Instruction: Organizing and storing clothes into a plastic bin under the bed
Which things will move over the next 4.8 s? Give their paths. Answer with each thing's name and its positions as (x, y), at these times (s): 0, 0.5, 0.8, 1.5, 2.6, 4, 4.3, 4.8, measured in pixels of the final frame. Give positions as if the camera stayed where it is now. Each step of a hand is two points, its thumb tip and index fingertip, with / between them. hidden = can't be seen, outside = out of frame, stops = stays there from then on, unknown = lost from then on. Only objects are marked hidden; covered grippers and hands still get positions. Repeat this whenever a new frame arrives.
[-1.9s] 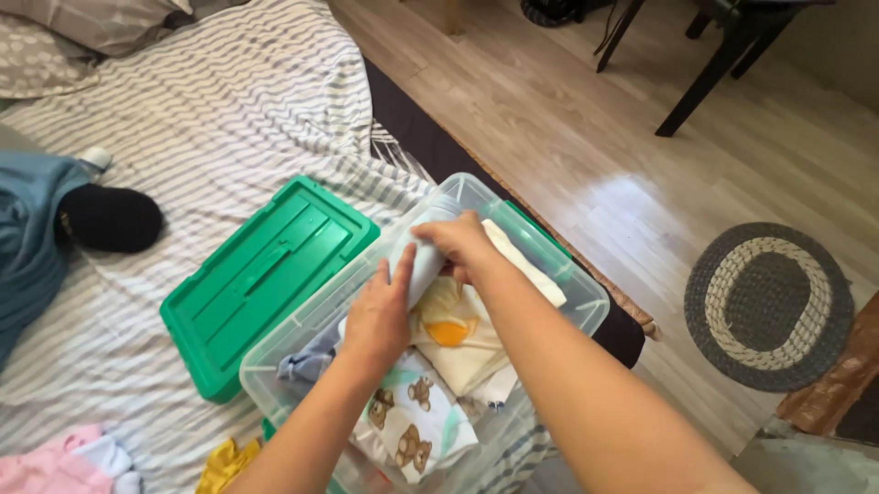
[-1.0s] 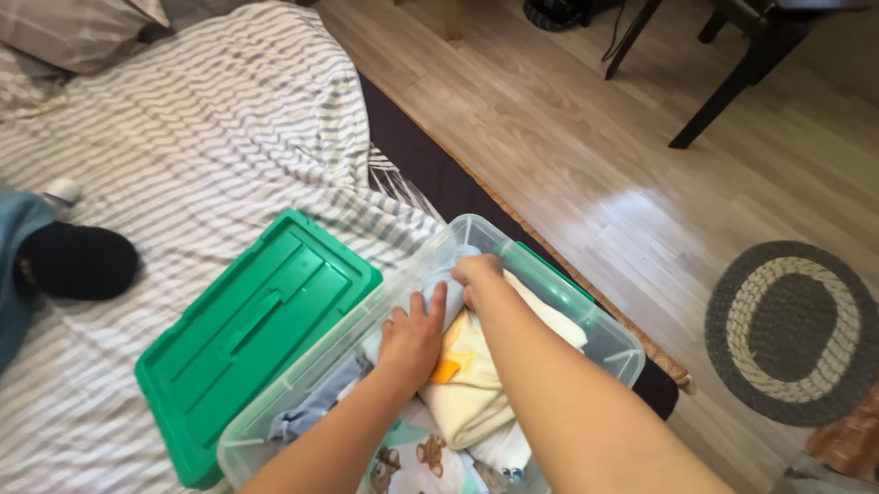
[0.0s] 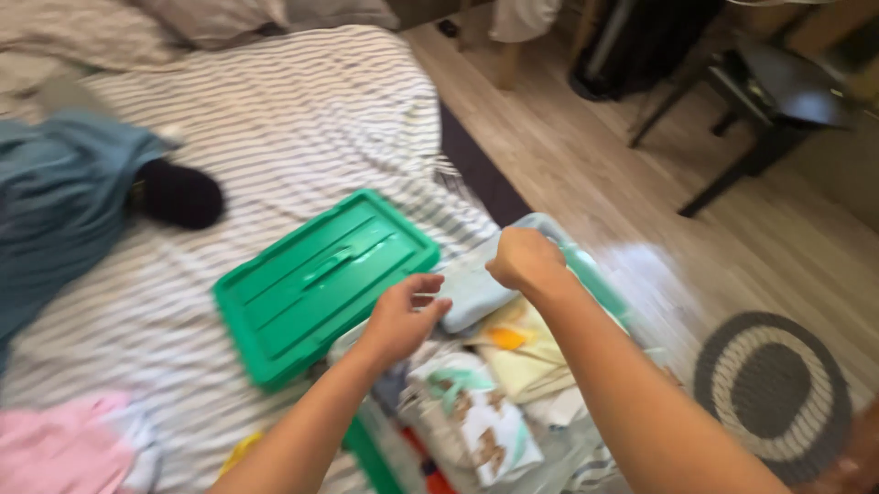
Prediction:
light blue folded garment: (475, 285) (519, 281) stops
pink folded clothes bundle: (69, 447) (69, 447) (69, 447) (74, 480) (118, 448) (448, 391) (447, 398) (467, 417)
left hand: (447, 305)/(440, 281) (134, 439)/(126, 426) outside outside (75, 440)/(104, 440) (460, 343)/(352, 336) (450, 391)/(361, 328) (388, 343)/(393, 320)
right hand: (490, 262)/(510, 255) (185, 389)/(211, 365) (110, 452)/(161, 429) (111, 462)/(128, 428) (95, 434)/(164, 413) (454, 311)/(429, 314) (455, 348)/(429, 336) (509, 360)/(448, 333)

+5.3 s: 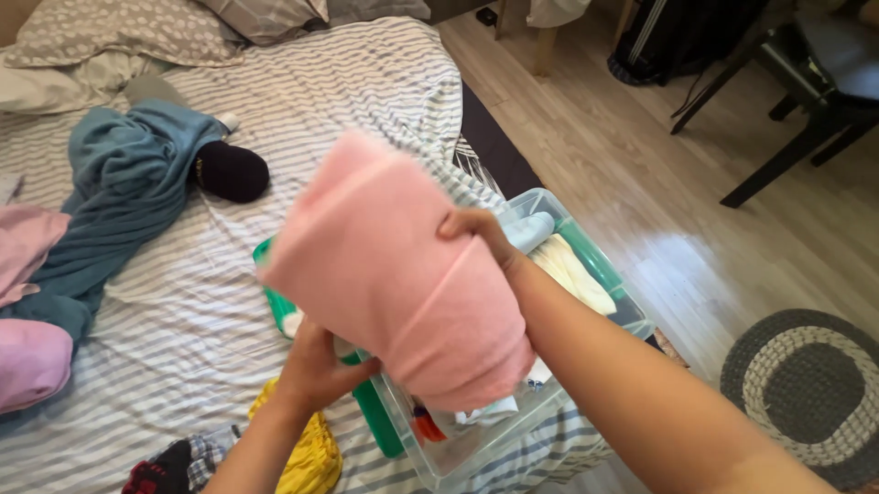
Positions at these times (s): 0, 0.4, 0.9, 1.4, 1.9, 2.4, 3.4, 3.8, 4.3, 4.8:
pink folded clothes bundle: (401, 274) (431, 283) (411, 271) (444, 342) (433, 350) (443, 353) (453, 372) (450, 376) (455, 354) (461, 373)
left hand: (370, 353)/(339, 284) (328, 293)/(316, 274) (318, 286)/(303, 277) (342, 314)/(321, 301) (443, 322)/(414, 277) (463, 401)/(414, 307) (422, 368)/(423, 308) (421, 355)/(422, 304) (441, 412)/(425, 295) (419, 291)/(405, 254)
right hand: (452, 225)/(421, 213) (474, 241)/(448, 235) (453, 234)/(436, 237) (456, 301)/(453, 293) (437, 296)/(437, 267) (470, 394)/(429, 295) (488, 391)/(423, 291) (484, 379)/(426, 295) (452, 324)/(444, 280) (441, 244)/(433, 212)

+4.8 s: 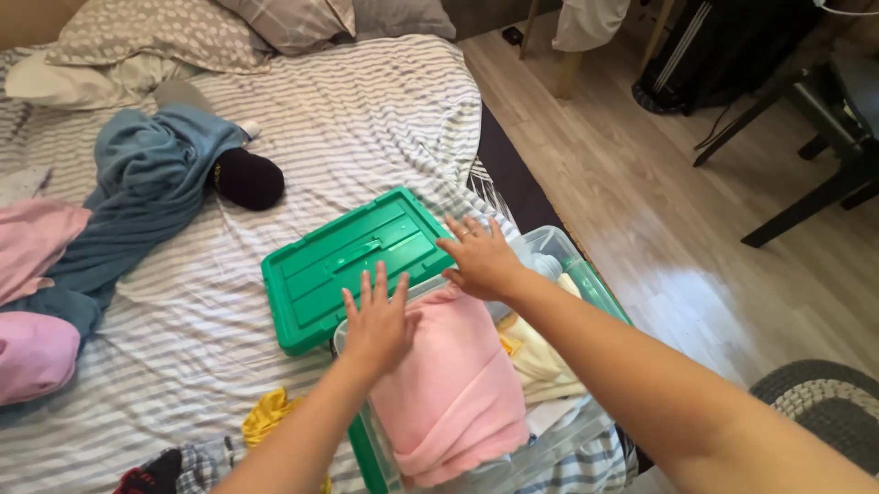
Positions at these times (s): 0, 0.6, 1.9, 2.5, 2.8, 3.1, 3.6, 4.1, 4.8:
green plastic bin lid: (360, 263) (360, 263) (360, 254) (362, 225) (407, 274) (435, 343) (439, 353) (448, 360) (479, 352)
left hand: (418, 322)/(407, 284) (377, 281)/(361, 285) (329, 323)/(334, 291) (314, 286)/(306, 262) (342, 371)/(343, 319) (436, 473)/(420, 446) (336, 449)/(320, 470) (343, 457)/(323, 469) (396, 456)/(373, 452)
right hand: (444, 276)/(439, 244) (446, 288)/(454, 264) (384, 258)/(413, 258) (519, 175)/(488, 212) (508, 174)/(506, 208) (540, 284)/(534, 273) (557, 315)/(556, 276) (533, 284)/(535, 282) (566, 279)/(581, 274)

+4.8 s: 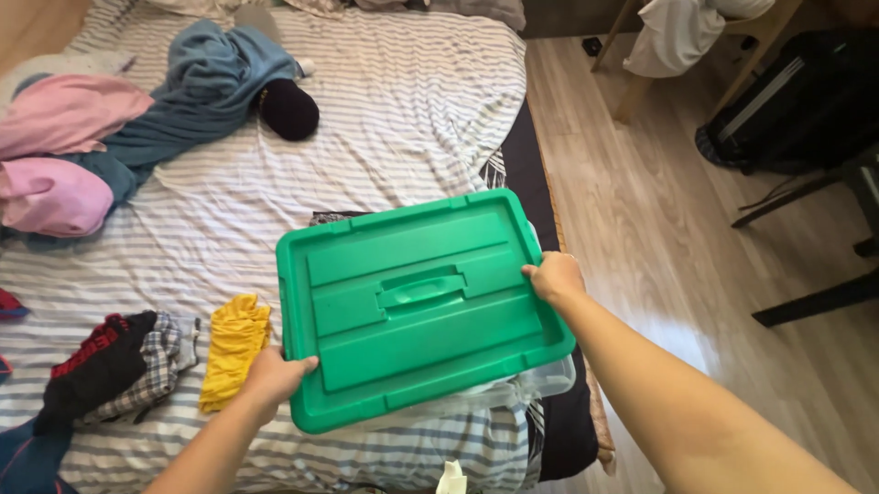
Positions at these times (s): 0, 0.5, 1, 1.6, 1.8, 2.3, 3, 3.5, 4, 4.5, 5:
green plastic bin lid: (422, 305) (426, 304) (425, 304) (422, 302) (424, 304) (427, 303) (438, 323) (433, 339) (430, 327) (430, 324) (431, 316)
clear plastic storage bin: (453, 398) (453, 398) (453, 398) (453, 398) (453, 398) (434, 424) (455, 416) (440, 387) (434, 365) (433, 357) (425, 348)
left hand: (316, 362)/(301, 354) (316, 341)/(287, 337) (310, 319)/(288, 327) (308, 292)/(287, 322) (306, 245)/(288, 260) (331, 230)/(312, 244) (330, 256)/(311, 248) (321, 269)/(299, 268) (314, 305)/(289, 323) (319, 360)/(293, 380) (321, 349)/(296, 369)
right hand: (523, 266)/(541, 268) (535, 279)/(555, 281) (535, 281)/(547, 282) (536, 278)/(552, 273) (538, 276)/(555, 273) (520, 231)/(545, 222) (528, 220)/(532, 208) (527, 239)/(534, 222) (539, 281)/(554, 279) (527, 294)/(558, 279) (457, 320)/(504, 279)

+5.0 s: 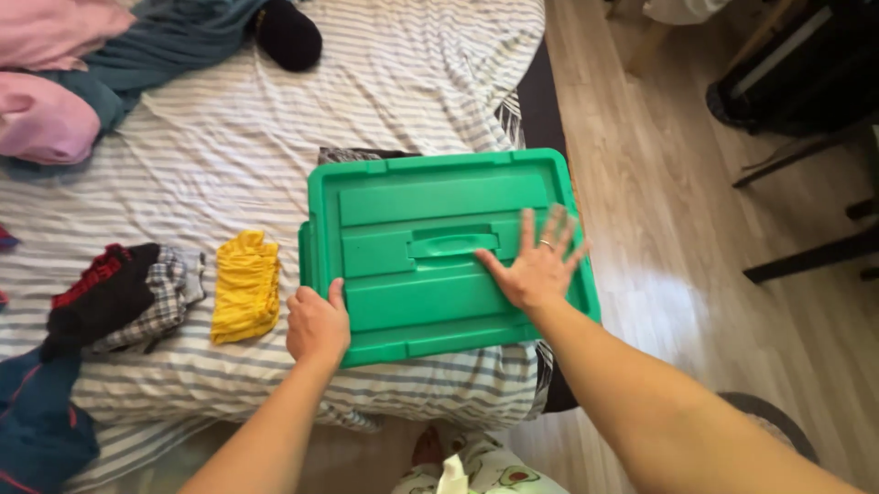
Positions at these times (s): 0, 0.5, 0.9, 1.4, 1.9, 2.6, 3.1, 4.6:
green plastic bin lid: (450, 252) (441, 256) (440, 258) (437, 262) (441, 257) (427, 261) (437, 255) (431, 255)
clear plastic storage bin: (450, 285) (450, 285) (450, 285) (450, 285) (450, 285) (450, 285) (450, 285) (430, 278)
left hand: (337, 283)/(310, 303) (330, 281)/(305, 305) (327, 275)/(301, 301) (317, 264)/(295, 305) (319, 262)/(294, 293) (312, 266)/(281, 274) (338, 260)/(296, 254) (311, 227)/(312, 228)
right hand: (479, 255)/(527, 217) (499, 274)/(546, 233) (504, 276)/(551, 226) (546, 235)/(570, 211) (551, 210)/(578, 233) (543, 234)/(559, 236) (548, 228)/(567, 213) (542, 239)/(566, 198)

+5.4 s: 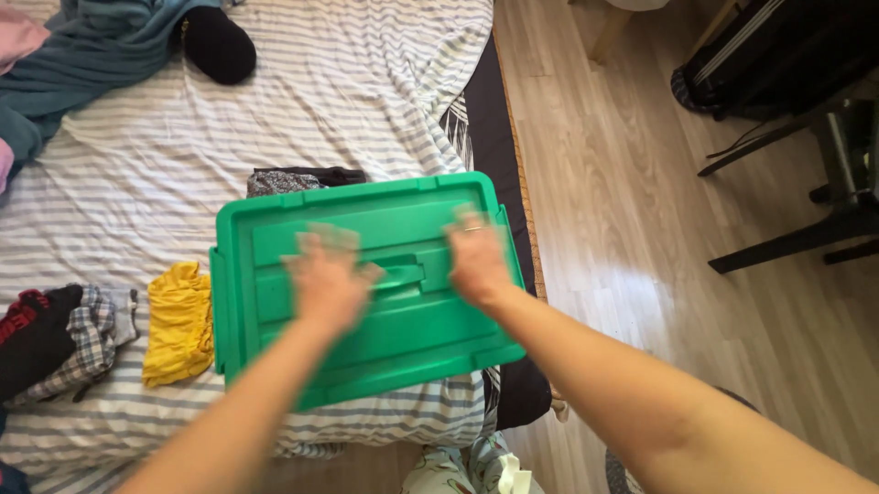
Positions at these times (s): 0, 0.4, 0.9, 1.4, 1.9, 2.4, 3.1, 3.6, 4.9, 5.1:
green plastic bin lid: (371, 283) (370, 288) (402, 273) (657, 230) (844, 205) (778, 151) (730, 63) (690, 89) (587, 169) (587, 167)
clear plastic storage bin: (375, 313) (375, 313) (407, 302) (678, 263) (868, 231) (795, 163) (747, 74) (710, 106) (601, 194) (601, 193)
left hand: (376, 274)/(345, 242) (375, 289)/(368, 274) (392, 267)/(404, 259) (642, 224)/(651, 205) (808, 190)/(821, 188) (759, 137)/(762, 142) (715, 50)/(720, 56) (675, 78)/(676, 79) (578, 168)/(579, 159) (577, 168)/(581, 153)
right hand: (464, 256)/(449, 234) (414, 294)/(403, 273) (437, 270)/(441, 250) (694, 232)/(698, 213) (876, 210)/outside (808, 159)/(806, 149) (745, 81)/(749, 65) (700, 100)/(703, 84) (594, 167)/(592, 158) (598, 168)/(595, 154)

